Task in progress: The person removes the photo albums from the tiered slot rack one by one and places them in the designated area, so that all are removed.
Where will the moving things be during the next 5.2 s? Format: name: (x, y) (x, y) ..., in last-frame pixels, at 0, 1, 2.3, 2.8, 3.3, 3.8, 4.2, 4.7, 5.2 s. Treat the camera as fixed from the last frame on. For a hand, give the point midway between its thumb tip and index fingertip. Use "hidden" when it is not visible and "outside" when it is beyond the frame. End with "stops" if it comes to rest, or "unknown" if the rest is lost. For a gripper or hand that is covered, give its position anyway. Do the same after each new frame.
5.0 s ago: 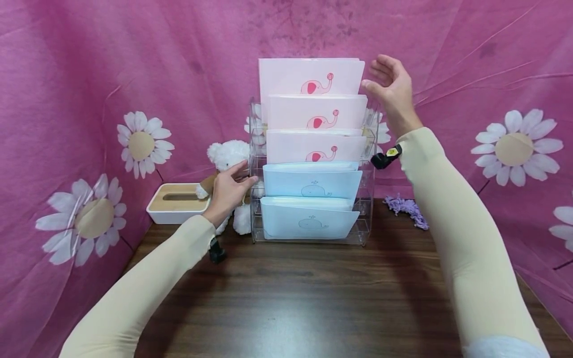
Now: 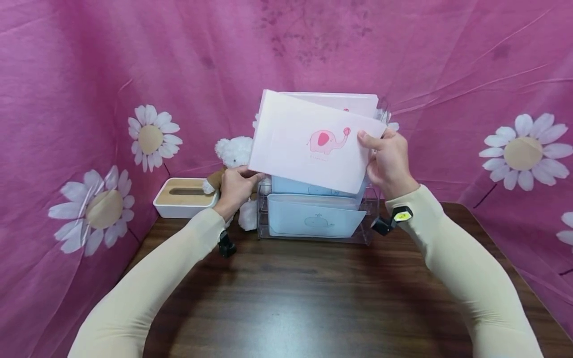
pink elephant photo album: (314, 142) (297, 210) (285, 254) (281, 261) (277, 269) stops
right hand: (367, 127) (343, 189) (322, 232) (316, 240) (311, 249) (310, 254) (310, 254) (311, 253) (322, 249)

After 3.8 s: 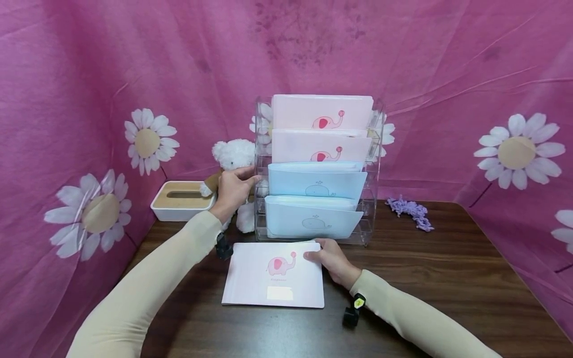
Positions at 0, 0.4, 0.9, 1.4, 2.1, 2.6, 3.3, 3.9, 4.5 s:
right hand: (308, 255) (309, 255) (310, 254) (320, 250) (330, 230) (347, 200) (369, 149) (383, 101) (376, 79)

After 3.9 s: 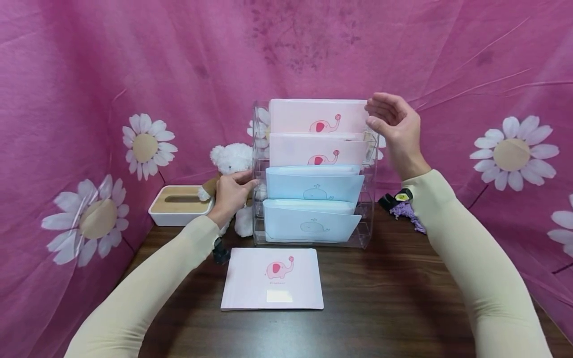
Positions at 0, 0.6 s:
right hand: (378, 104) (371, 83)

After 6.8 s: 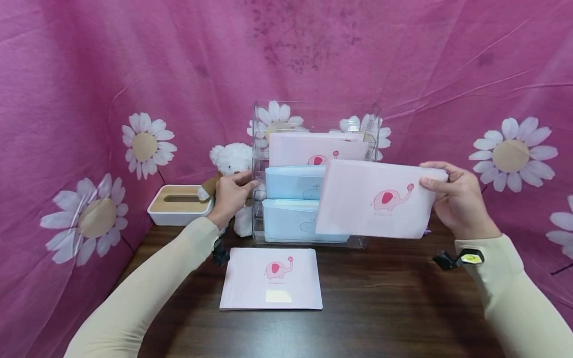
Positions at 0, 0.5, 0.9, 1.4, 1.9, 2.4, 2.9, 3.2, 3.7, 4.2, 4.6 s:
pink elephant photo album: (378, 200) (372, 234) (373, 248) (374, 256) (372, 263) (372, 271) (369, 275) stops
right hand: (429, 172) (416, 207) (413, 219) (407, 225) (403, 233) (400, 240) (395, 246) (390, 251) stops

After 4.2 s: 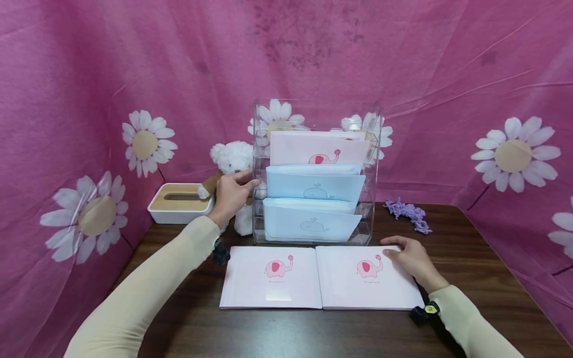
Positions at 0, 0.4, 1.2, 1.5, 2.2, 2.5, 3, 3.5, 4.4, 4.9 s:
right hand: (391, 250) (392, 250) (413, 203) (417, 180) (412, 138) (396, 129) (371, 126) (356, 127) (342, 137) (342, 137)

